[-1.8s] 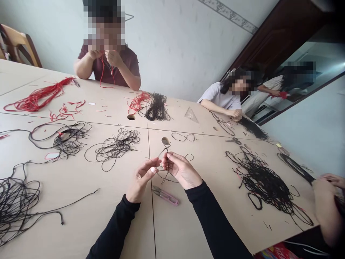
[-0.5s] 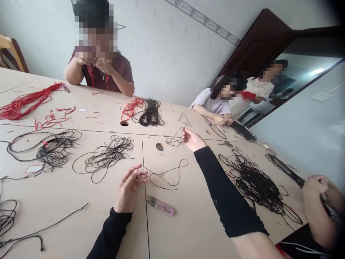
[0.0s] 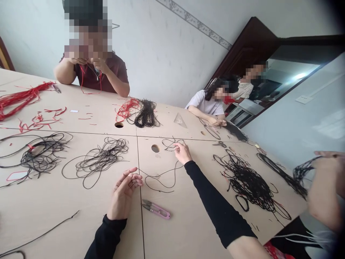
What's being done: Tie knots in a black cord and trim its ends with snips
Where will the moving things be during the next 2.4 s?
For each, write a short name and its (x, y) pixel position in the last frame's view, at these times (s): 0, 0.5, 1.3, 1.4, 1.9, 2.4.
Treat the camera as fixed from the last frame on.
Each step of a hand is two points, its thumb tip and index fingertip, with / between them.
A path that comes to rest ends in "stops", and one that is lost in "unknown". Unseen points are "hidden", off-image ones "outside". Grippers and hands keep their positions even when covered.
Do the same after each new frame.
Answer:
black cord strand: (164, 180) (164, 180) (164, 180) (164, 180) (150, 186) (150, 189)
left hand: (133, 174)/(136, 169) (132, 174)/(136, 170) (133, 174)/(136, 170) (133, 174)/(136, 170) (131, 175)/(135, 182) (128, 175)/(133, 182)
right hand: (176, 149)/(173, 146) (172, 147)/(172, 149) (170, 147)/(168, 143) (166, 148)/(164, 144) (134, 163)/(132, 163) (138, 163)/(139, 165)

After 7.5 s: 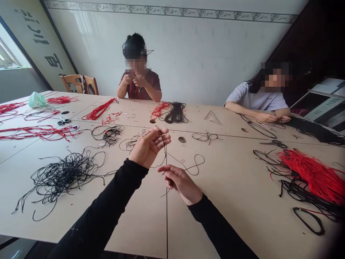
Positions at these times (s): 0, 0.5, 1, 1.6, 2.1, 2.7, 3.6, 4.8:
black cord strand: (190, 167) (190, 167) (190, 167) (190, 167) (185, 162) (182, 151) (186, 151) (180, 147)
black cord with knotted ends: (164, 150) (170, 151) (171, 152) (165, 152) (168, 157) (168, 157) (165, 165) (161, 162)
left hand: (160, 129)/(158, 131) (152, 144)/(152, 145) (137, 138)/(138, 140) (173, 160)/(175, 163) (175, 162)/(176, 166) (177, 164)/(177, 170) (173, 158)/(175, 158) (170, 154)/(168, 157)
right hand: (166, 168)/(161, 169) (189, 146)/(190, 147) (214, 144)/(213, 149) (176, 163)/(181, 171) (184, 150)/(184, 154) (176, 154)/(174, 161) (172, 156)/(170, 161) (180, 152)/(174, 151)

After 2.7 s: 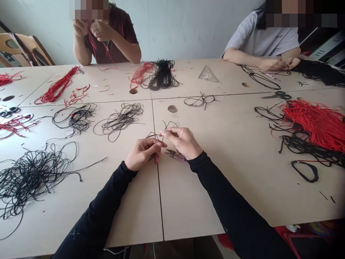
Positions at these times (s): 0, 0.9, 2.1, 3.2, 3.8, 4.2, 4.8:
black cord strand: (168, 127) (173, 125) (165, 121) (172, 133) (175, 128) (175, 128) (173, 126)
black cord with knotted ends: (152, 137) (149, 147) (144, 145) (131, 142) (130, 143) (142, 150) (144, 150)
left hand: (164, 143)/(165, 150) (157, 137)/(161, 135) (153, 133)/(153, 136) (157, 142)/(161, 142) (157, 142)/(157, 135) (150, 131)/(150, 136) (151, 132)/(151, 136)
right hand: (161, 131)/(160, 139) (156, 134)/(156, 140) (166, 126)/(160, 126) (187, 119)/(183, 113) (159, 135)/(153, 136) (155, 138)/(154, 140) (156, 133)/(154, 129)

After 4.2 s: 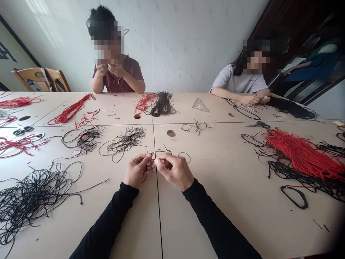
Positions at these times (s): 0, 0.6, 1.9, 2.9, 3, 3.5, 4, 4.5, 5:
black cord strand: (175, 153) (173, 151) (164, 153) (179, 153) (179, 153) (174, 154) (185, 148) (180, 153) (207, 149)
black cord with knotted ends: (146, 171) (147, 172) (144, 168) (132, 165) (132, 165) (131, 165) (141, 165) (142, 165) (161, 170)
left hand: (154, 154)/(152, 158) (155, 155)/(154, 158) (149, 152)/(147, 156) (160, 162)/(155, 171) (160, 162)/(155, 171) (159, 161)/(157, 167) (145, 151)/(144, 154) (145, 151)/(145, 152) (164, 158)/(163, 160)
right hand: (158, 161)/(157, 163) (159, 156)/(156, 152) (170, 147)/(168, 155) (156, 159)/(153, 160) (156, 159)/(153, 160) (163, 153)/(166, 161) (223, 139)/(221, 143) (199, 143)/(199, 151) (178, 144)/(177, 137)

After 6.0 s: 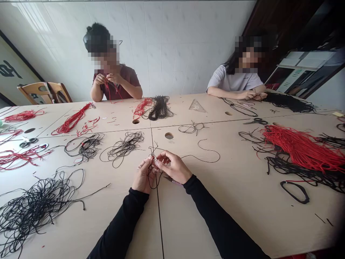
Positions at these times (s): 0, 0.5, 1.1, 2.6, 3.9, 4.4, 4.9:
right hand: (157, 162)/(158, 161) (160, 159)/(160, 157) (162, 154)/(161, 152) (160, 157)/(158, 158) (160, 157)/(157, 159) (160, 156)/(158, 158) (161, 158)/(159, 157)

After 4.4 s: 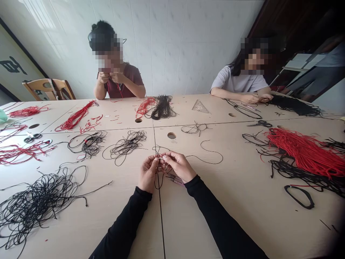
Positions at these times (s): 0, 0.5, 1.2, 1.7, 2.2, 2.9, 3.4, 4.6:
left hand: (160, 157)/(160, 157) (156, 156)/(156, 153) (145, 153)/(144, 148) (139, 152)/(138, 148) (147, 154)/(145, 148) (159, 157)/(163, 159) (149, 154)/(152, 157) (159, 158)/(157, 163)

